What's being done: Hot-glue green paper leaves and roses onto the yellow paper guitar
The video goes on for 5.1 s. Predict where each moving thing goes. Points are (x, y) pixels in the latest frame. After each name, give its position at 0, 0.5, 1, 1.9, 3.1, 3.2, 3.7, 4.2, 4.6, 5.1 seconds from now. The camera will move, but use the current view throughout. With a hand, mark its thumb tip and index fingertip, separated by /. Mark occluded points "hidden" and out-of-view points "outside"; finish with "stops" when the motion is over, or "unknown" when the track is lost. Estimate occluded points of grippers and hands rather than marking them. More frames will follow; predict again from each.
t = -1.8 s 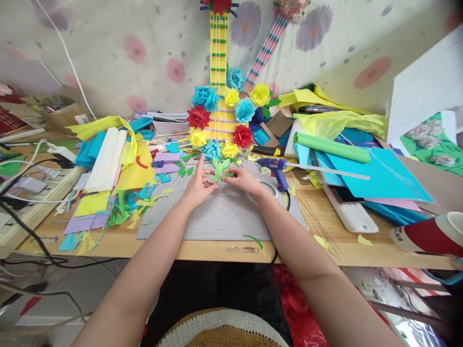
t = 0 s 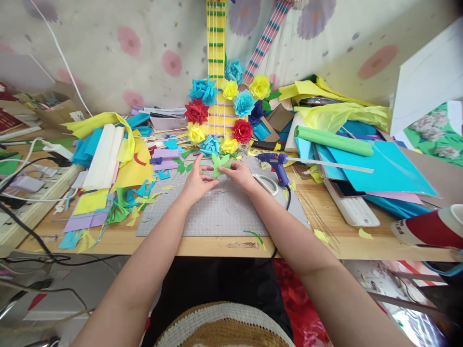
bunch of light green paper leaves: (218, 164) (218, 163) (219, 164) (218, 164) (197, 158) (198, 159) (193, 157) (187, 154) (202, 164) (210, 163)
left hand: (219, 181)/(203, 153) (220, 178)/(214, 170) (220, 178)/(214, 170) (219, 180)/(213, 169) (199, 166)/(190, 159) (200, 167)/(191, 160) (195, 165)/(184, 159) (191, 163)/(177, 161) (199, 166)/(185, 165) (208, 171)/(195, 167)
right hand: (217, 167)/(220, 170) (218, 167)/(222, 171) (217, 167)/(222, 171) (216, 170)/(221, 172) (215, 175)/(216, 172) (214, 177)/(213, 173) (200, 174)/(201, 172) (197, 167)/(199, 170) (212, 162)/(216, 164) (219, 168)/(224, 163)

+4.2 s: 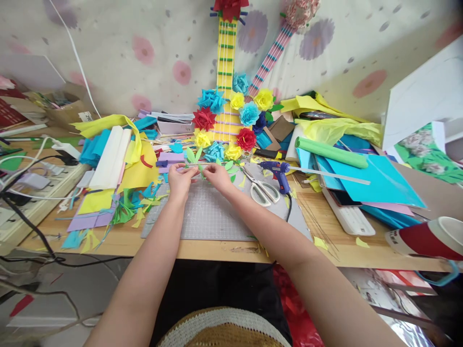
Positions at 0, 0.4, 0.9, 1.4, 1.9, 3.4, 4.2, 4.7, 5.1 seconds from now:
bunch of light green paper leaves: (194, 158) (208, 169) (216, 168) (215, 168) (221, 169) stops
left hand: (198, 167)/(184, 165) (205, 171)/(192, 169) (214, 175)/(201, 171) (217, 176)/(204, 172) (219, 177)/(206, 172) (220, 176)/(207, 169) (213, 172)/(203, 167) stops
right hand: (202, 171)/(204, 174) (218, 167)/(221, 169) (224, 173)/(230, 169) (228, 166)/(236, 168) (218, 174)/(222, 174) (220, 173)/(228, 169) (214, 177)/(224, 173) (214, 180)/(224, 174) (215, 181)/(224, 175)

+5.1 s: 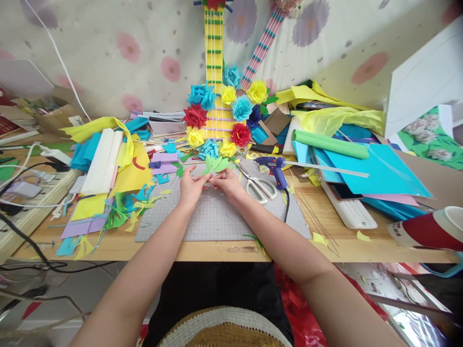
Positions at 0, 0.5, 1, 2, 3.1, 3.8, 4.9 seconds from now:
right hand: (208, 181)/(218, 174) (207, 181)/(216, 175) (212, 173)/(222, 167) (214, 171)/(224, 166) (213, 171)/(225, 167) (215, 169)/(227, 166) (216, 167)/(223, 166)

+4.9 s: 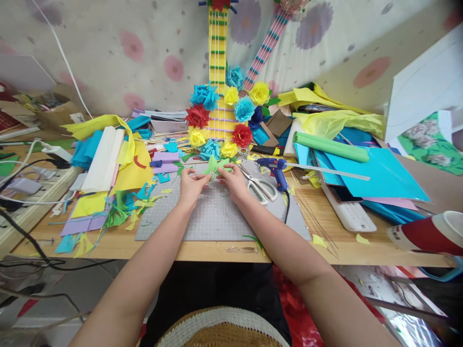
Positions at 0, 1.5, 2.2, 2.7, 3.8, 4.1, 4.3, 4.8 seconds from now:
blue hot glue gun: (275, 168) (263, 164) (242, 177) (241, 177) (245, 176) (274, 159) (277, 161) (273, 167)
right hand: (218, 167)/(224, 166) (255, 169)/(254, 173) (236, 184)/(236, 180) (235, 184)/(235, 181) (239, 183)/(240, 178) (266, 165)/(266, 172) (269, 165)/(273, 171) (268, 177)/(283, 177)

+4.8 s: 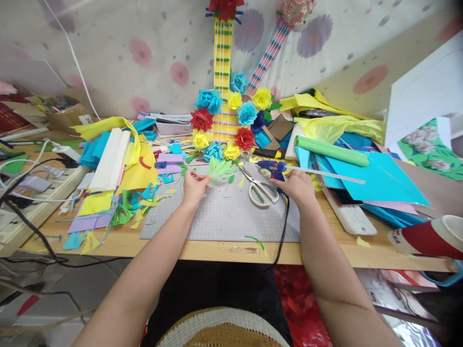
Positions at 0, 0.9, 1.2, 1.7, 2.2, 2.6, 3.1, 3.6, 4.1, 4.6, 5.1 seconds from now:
left hand: (212, 176)/(196, 173) (216, 177)/(199, 174) (215, 176)/(198, 174) (217, 177)/(200, 174) (219, 177)/(203, 173) (218, 178)/(201, 173) (217, 178)/(201, 174) (219, 178)/(201, 174) (219, 178)/(203, 174) (221, 178)/(207, 174) (221, 180)/(207, 173)
right hand: (270, 180)/(285, 179) (225, 172)/(231, 167) (226, 174)/(231, 167) (222, 177)/(229, 169) stops

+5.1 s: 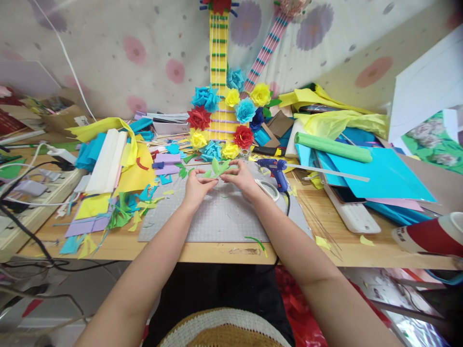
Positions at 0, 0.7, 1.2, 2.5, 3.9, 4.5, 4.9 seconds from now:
right hand: (220, 177)/(229, 166) (218, 178)/(228, 166) (218, 179)/(228, 167) (219, 180)/(227, 166) (227, 163)/(234, 163) (220, 177)/(228, 167) (219, 178)/(227, 169)

